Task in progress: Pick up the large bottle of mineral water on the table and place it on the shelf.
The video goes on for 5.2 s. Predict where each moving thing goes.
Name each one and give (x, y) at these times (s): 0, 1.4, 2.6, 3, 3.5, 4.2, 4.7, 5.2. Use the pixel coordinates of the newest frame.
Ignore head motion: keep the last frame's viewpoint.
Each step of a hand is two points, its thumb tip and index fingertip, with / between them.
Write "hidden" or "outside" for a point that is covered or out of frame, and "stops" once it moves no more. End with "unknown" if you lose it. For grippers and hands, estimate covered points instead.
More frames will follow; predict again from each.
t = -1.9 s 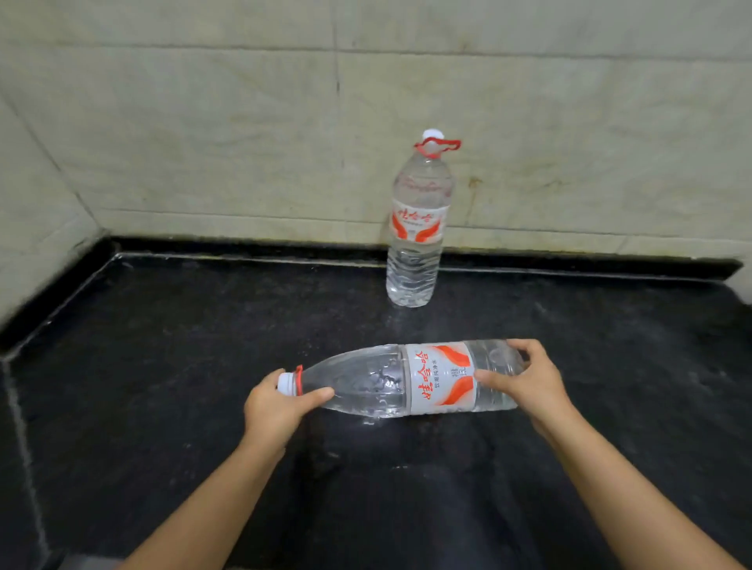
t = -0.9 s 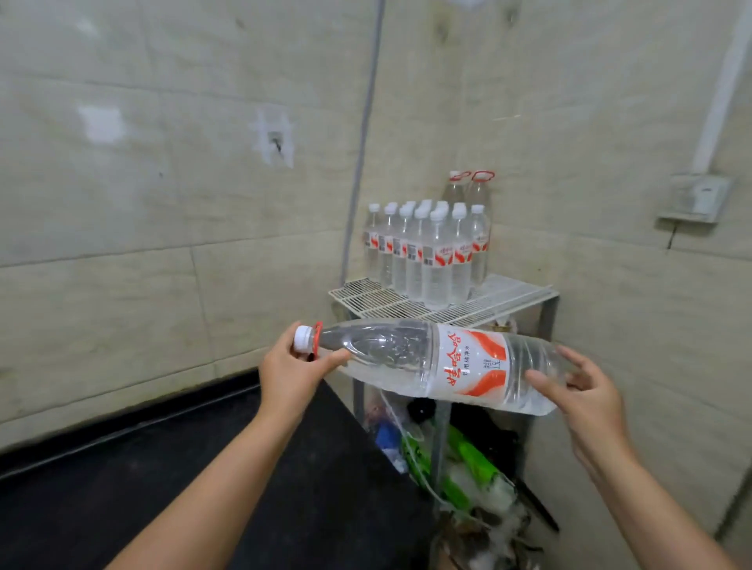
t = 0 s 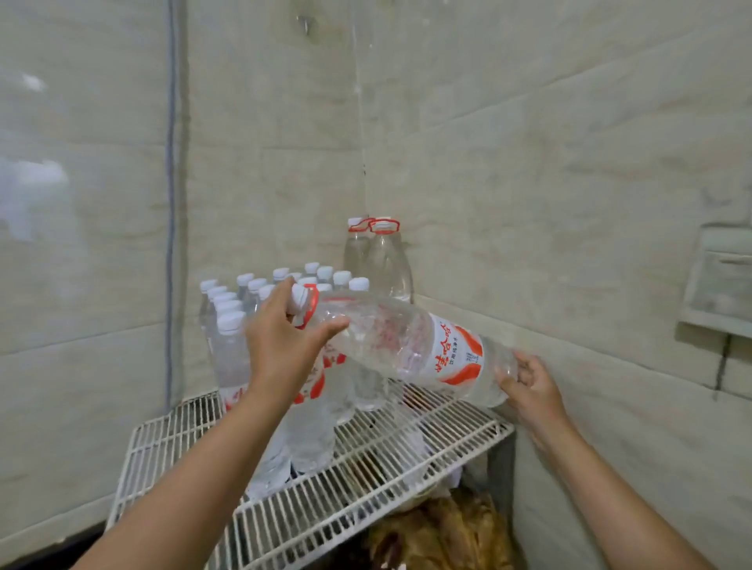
large smooth water bottle with red handle: (411, 344) (437, 309) (416, 300) (418, 300) (425, 307) hidden hidden hidden
left hand: (349, 315)/(292, 268) (370, 306)/(344, 272) (383, 310)/(360, 267) (386, 307)/(361, 267) (354, 405)/(326, 373) unknown
right hand: (481, 367)/(497, 355) (412, 334)/(459, 298) (386, 359)/(440, 318) (404, 352)/(446, 309) (379, 421)/(383, 394) unknown

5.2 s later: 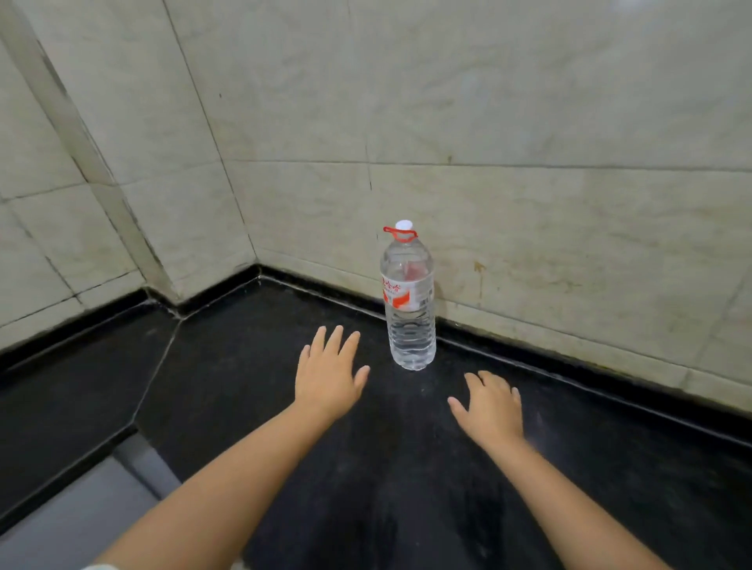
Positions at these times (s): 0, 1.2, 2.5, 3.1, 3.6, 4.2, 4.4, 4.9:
large ribbed water bottle with red handle: (409, 299) (356, 308) (322, 348) (310, 379) stops
left hand: (366, 359)/(353, 322) (310, 297)/(306, 272) (270, 351)/(261, 336) (252, 375)/(242, 360) (250, 367)/(249, 358) (251, 360)/(230, 334) (261, 358)/(253, 332) (259, 369)/(250, 365)
right hand: (451, 395)/(467, 370) (394, 325)/(420, 340) (347, 353)/(366, 350) (348, 382)/(367, 374) (346, 363)/(370, 360) (344, 376)/(370, 364) stops

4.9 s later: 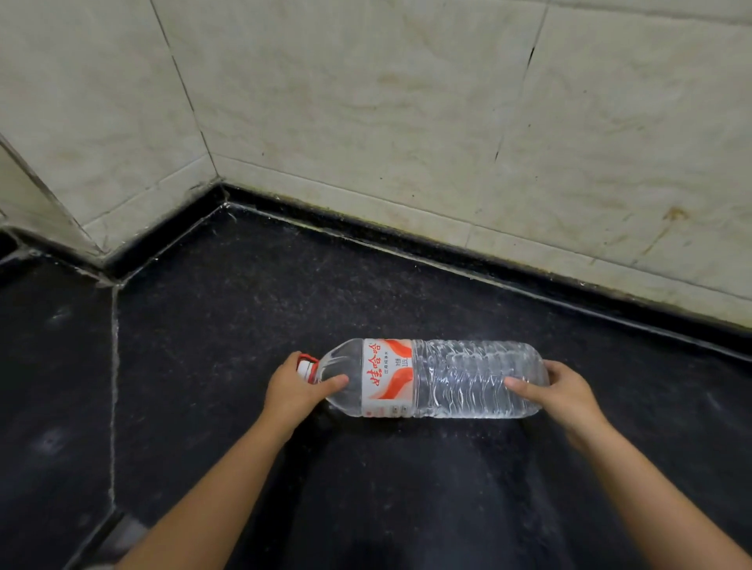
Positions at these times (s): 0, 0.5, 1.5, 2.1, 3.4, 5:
large ribbed water bottle with red handle: (427, 378) (436, 395) hidden hidden hidden hidden
left hand: (345, 383)/(322, 376) (348, 405)/(307, 362) unknown
right hand: (501, 383)/(521, 365) (515, 406)/(538, 383) unknown

